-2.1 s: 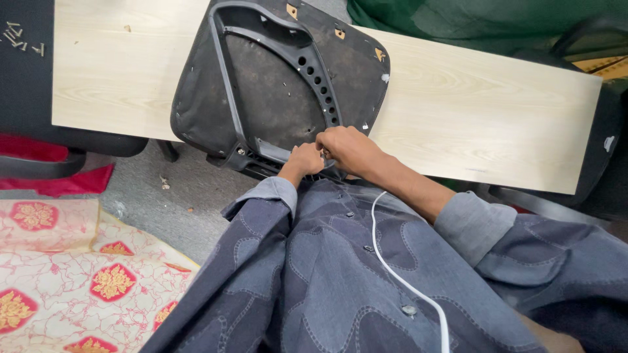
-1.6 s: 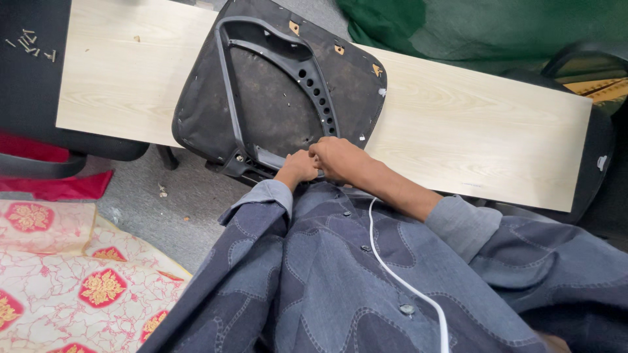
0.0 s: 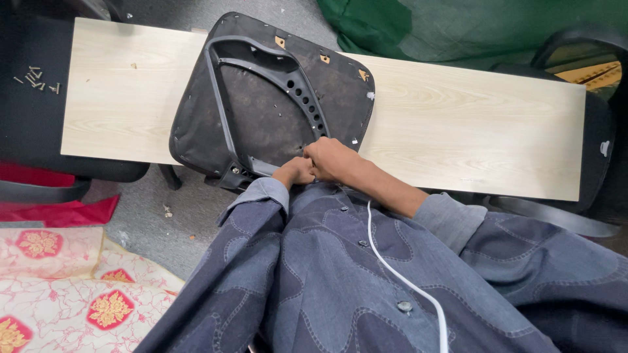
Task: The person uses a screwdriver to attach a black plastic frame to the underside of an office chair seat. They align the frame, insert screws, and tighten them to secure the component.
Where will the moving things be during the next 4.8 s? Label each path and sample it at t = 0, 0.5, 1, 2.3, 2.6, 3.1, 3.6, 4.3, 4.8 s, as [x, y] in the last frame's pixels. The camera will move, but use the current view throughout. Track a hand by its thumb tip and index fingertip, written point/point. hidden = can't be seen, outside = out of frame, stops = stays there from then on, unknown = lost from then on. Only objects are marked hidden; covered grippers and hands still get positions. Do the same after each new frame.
left hand: [313, 177]/[317, 171] [313, 177]/[319, 173] [318, 177]/[321, 171] [329, 180]/[323, 165] [322, 181]/[318, 167] [322, 184]/[317, 171] stops
right hand: [313, 168]/[308, 160] [312, 165]/[319, 161] [310, 169]/[315, 160] [321, 169]/[313, 165] [310, 162]/[322, 157] [314, 167]/[318, 160] [319, 169]/[313, 161] [318, 169]/[310, 162] [308, 162]/[319, 156]

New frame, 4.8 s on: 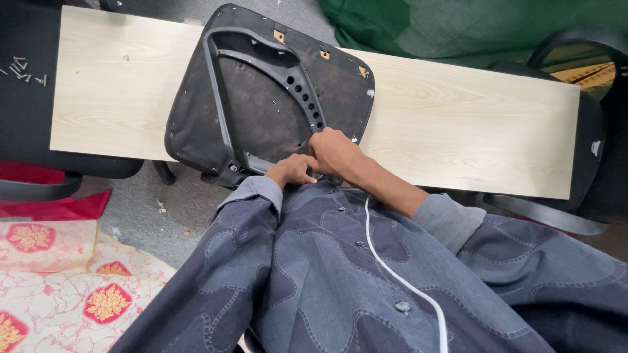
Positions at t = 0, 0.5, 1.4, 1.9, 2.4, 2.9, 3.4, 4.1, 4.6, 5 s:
black plastic armrest frame: [261, 97] [265, 98] [270, 112] [265, 110] [232, 105] [222, 100] [225, 102] [227, 97] [226, 93] [227, 89]
red and black screwdriver: hidden hidden hidden hidden [290, 138] [271, 145] [269, 143] [276, 139] [280, 134] [283, 138]
left hand: [315, 183]/[319, 166] [308, 172]/[305, 166] [302, 168]/[290, 192] [291, 168]/[286, 170] [238, 160]/[225, 155] [215, 157]/[205, 152] [218, 158]/[187, 149] [216, 150]/[195, 142] [218, 153]/[195, 138] [219, 153]/[194, 131]
right hand: [307, 161]/[318, 155] [318, 166]/[309, 163] [305, 168]/[302, 160] [303, 154]/[294, 146] [293, 120]/[299, 121] [286, 150]/[274, 138] [277, 117]/[277, 132] [288, 110]/[300, 136] [296, 125]/[284, 123] [294, 109]/[292, 125]

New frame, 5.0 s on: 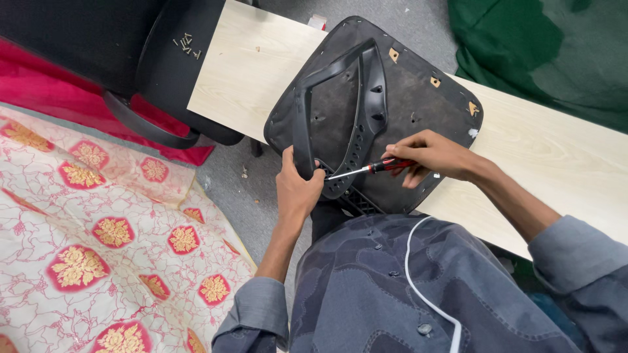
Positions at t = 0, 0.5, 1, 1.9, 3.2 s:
left hand: [318, 169]/[304, 145] [318, 171]/[295, 141] [317, 173]/[295, 144] [318, 176]/[293, 144] [312, 151]/[311, 148]
right hand: [392, 146]/[386, 157] [390, 166]/[380, 148] [387, 152]/[381, 151] [390, 151]/[384, 145] [394, 166]/[392, 155]

